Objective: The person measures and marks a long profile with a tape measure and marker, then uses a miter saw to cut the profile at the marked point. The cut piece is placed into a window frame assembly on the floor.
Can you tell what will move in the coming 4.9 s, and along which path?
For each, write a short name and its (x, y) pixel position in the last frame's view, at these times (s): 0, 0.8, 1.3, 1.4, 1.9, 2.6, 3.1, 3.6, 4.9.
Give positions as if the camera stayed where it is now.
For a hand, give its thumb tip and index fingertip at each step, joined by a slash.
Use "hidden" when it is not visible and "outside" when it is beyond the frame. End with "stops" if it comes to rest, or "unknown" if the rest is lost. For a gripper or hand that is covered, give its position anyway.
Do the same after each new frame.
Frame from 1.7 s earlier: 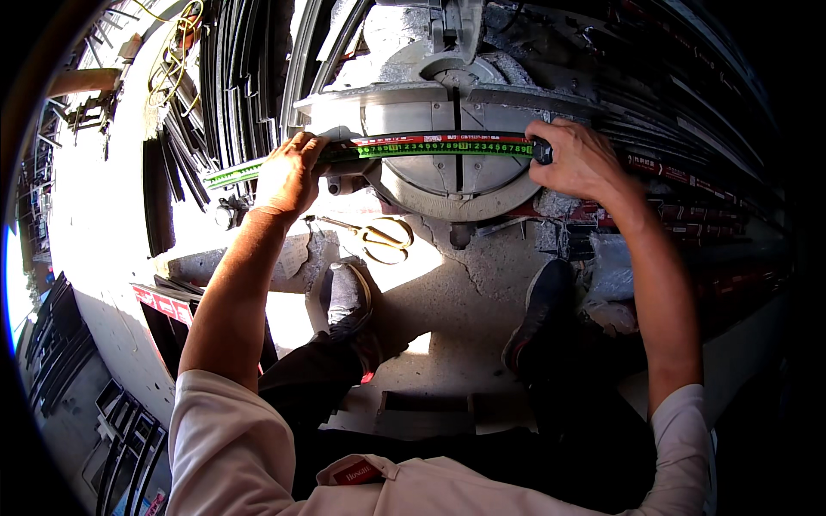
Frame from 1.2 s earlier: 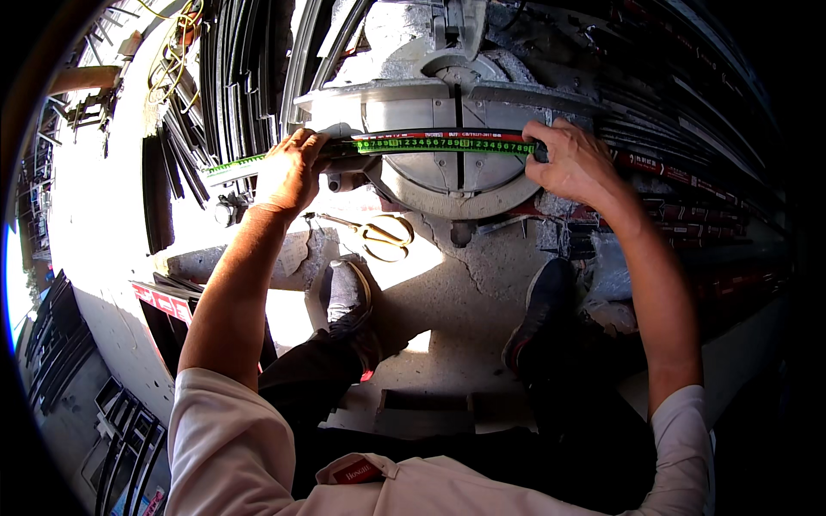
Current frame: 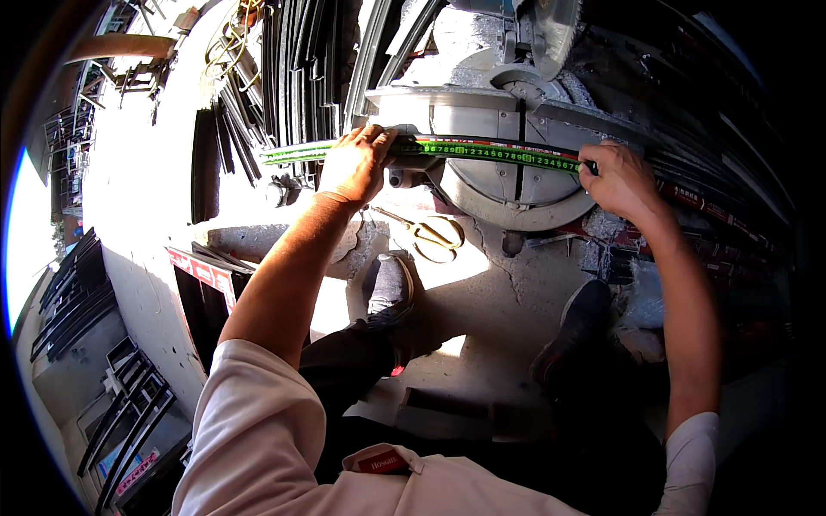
black tape measure with green blade: (589, 168) (583, 169) (582, 170) (583, 171) (582, 169) (582, 168) (583, 169) (594, 176) (606, 190)
long black profile with red label film: (516, 146) (527, 148) (527, 148) (529, 148) (530, 148) (529, 147) (532, 149) (540, 149) (530, 150)
left hand: (392, 155)/(395, 132) (387, 156)/(390, 131) (387, 156)/(388, 132) (391, 159)/(391, 129) (491, 200)/(495, 147) (513, 200)/(507, 147) stops
right hand: (587, 169)/(591, 164) (583, 169)/(585, 164) (581, 168)/(584, 163) (581, 169)/(585, 163) (582, 169)/(585, 163) (581, 169)/(584, 162) (582, 170)/(583, 159) (578, 173)/(593, 138) (550, 238)/(552, 248)

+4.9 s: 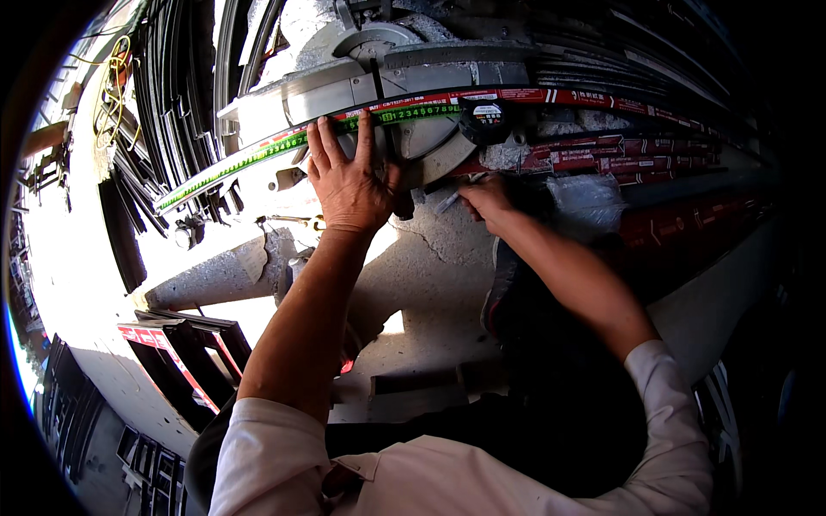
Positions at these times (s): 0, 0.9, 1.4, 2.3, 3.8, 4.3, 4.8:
white marker with blue end: (458, 195) (453, 165) (410, 141) (393, 77) (386, 85) stops
right hand: (456, 186)/(462, 195) (452, 165)/(454, 163) (401, 154)/(408, 147) (371, 92)/(376, 87) (371, 101)/(374, 94) stops

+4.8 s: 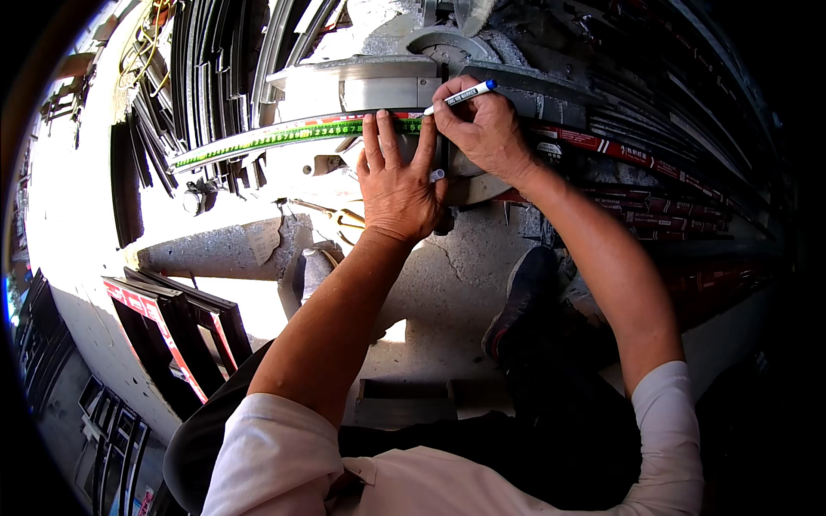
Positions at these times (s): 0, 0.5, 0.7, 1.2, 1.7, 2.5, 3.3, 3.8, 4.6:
white marker with blue end: (462, 97) (462, 96) (462, 96) (462, 95) (461, 95) (463, 92) (479, 101) (494, 158) (447, 170)

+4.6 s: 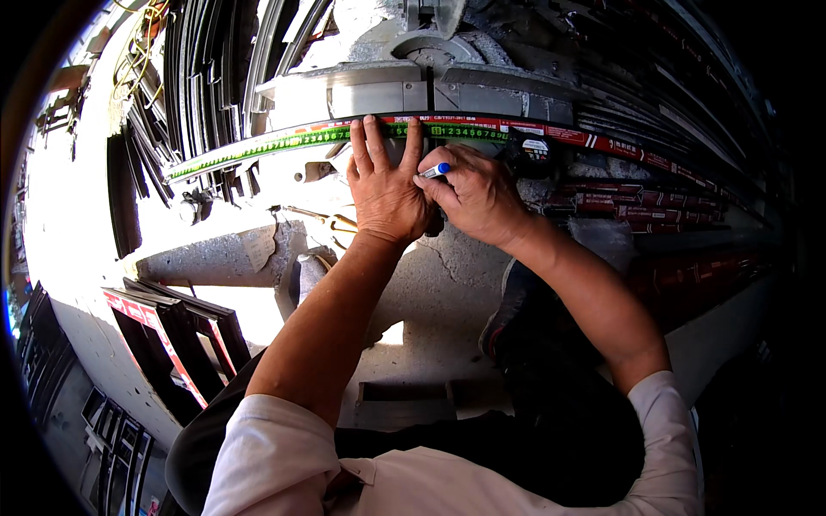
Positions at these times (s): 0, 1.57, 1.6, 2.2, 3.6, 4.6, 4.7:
black tape measure with green blade: (533, 155) (533, 155) (533, 155) (515, 154) (491, 245) (497, 262) (497, 262)
long black profile with red label film: (448, 120) (448, 120) (448, 120) (448, 120) (467, 127) stops
white marker with blue end: (435, 172) (492, 220) (489, 219) (480, 211) stops
left hand: (433, 174)/(417, 121) (433, 170)/(418, 119) (433, 170)/(419, 119) (432, 171)/(417, 120) (276, 143)/(265, 146) (281, 140)/(265, 148) (281, 134)/(268, 138)
right hand: (424, 180)/(434, 168) (492, 220)/(492, 226) (496, 217)/(498, 220) (504, 155)/(516, 124) (484, 247)/(491, 226) (606, 135)/(597, 137) (607, 131)/(598, 133)

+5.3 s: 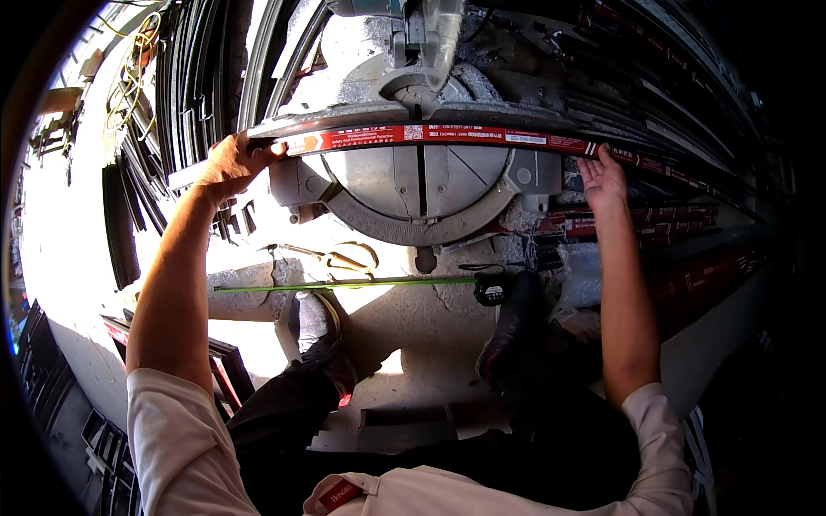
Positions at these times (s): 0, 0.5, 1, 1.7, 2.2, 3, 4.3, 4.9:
long black profile with red label film: (462, 133) (464, 132) (464, 132) (465, 133) (466, 133) (465, 132) (462, 132) (423, 130)
miter saw head with teal handle: (436, 34) (436, 34) (436, 34) (436, 34) (436, 34) (436, 34) outside (495, 83)
left hand: (287, 149)/(262, 155) (292, 145)/(264, 149) (295, 147)/(267, 146) (295, 148)/(268, 147) (297, 148)/(265, 156) stops

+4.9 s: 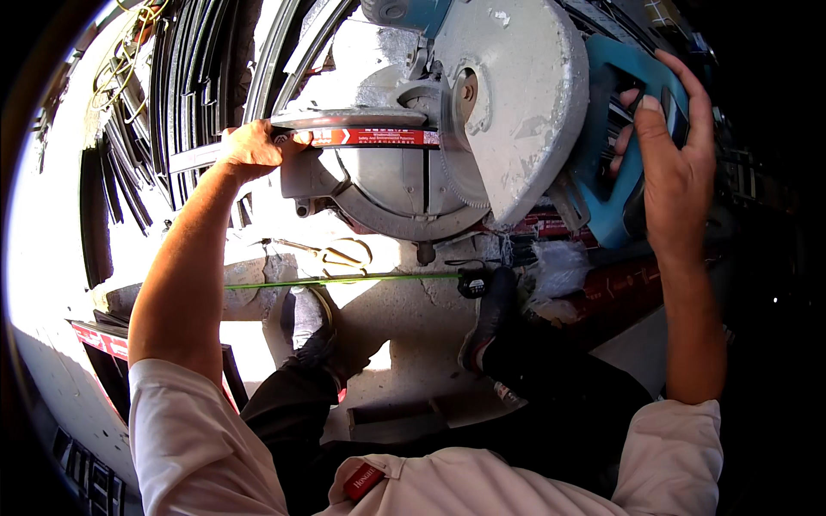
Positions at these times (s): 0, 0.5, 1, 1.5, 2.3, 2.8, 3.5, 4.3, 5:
long black profile with red label film: (423, 138) (420, 137) (419, 138) (420, 138) (401, 136) (371, 134) (374, 134) (382, 136) (407, 137)
miter saw head with teal handle: (523, 110) (511, 138) (511, 140) (510, 143) (521, 139) (523, 132) (521, 139) (508, 141) (508, 142)
left hand: (312, 140)/(266, 148) (315, 140)/(269, 149) (314, 140)/(266, 150) (307, 139)/(267, 149) (321, 140)/(281, 141) (191, 150)/(172, 159) (195, 143)/(187, 164) (208, 138)/(179, 132) (318, 147)/(261, 157)
right hand: (647, 100)/(650, 60) (609, 192)/(644, 145) (610, 193)/(645, 145) (604, 200)/(641, 154) (608, 203)/(641, 161) (616, 203)/(641, 161) (609, 202)/(642, 159) (600, 204)/(638, 158) (601, 203)/(640, 157)

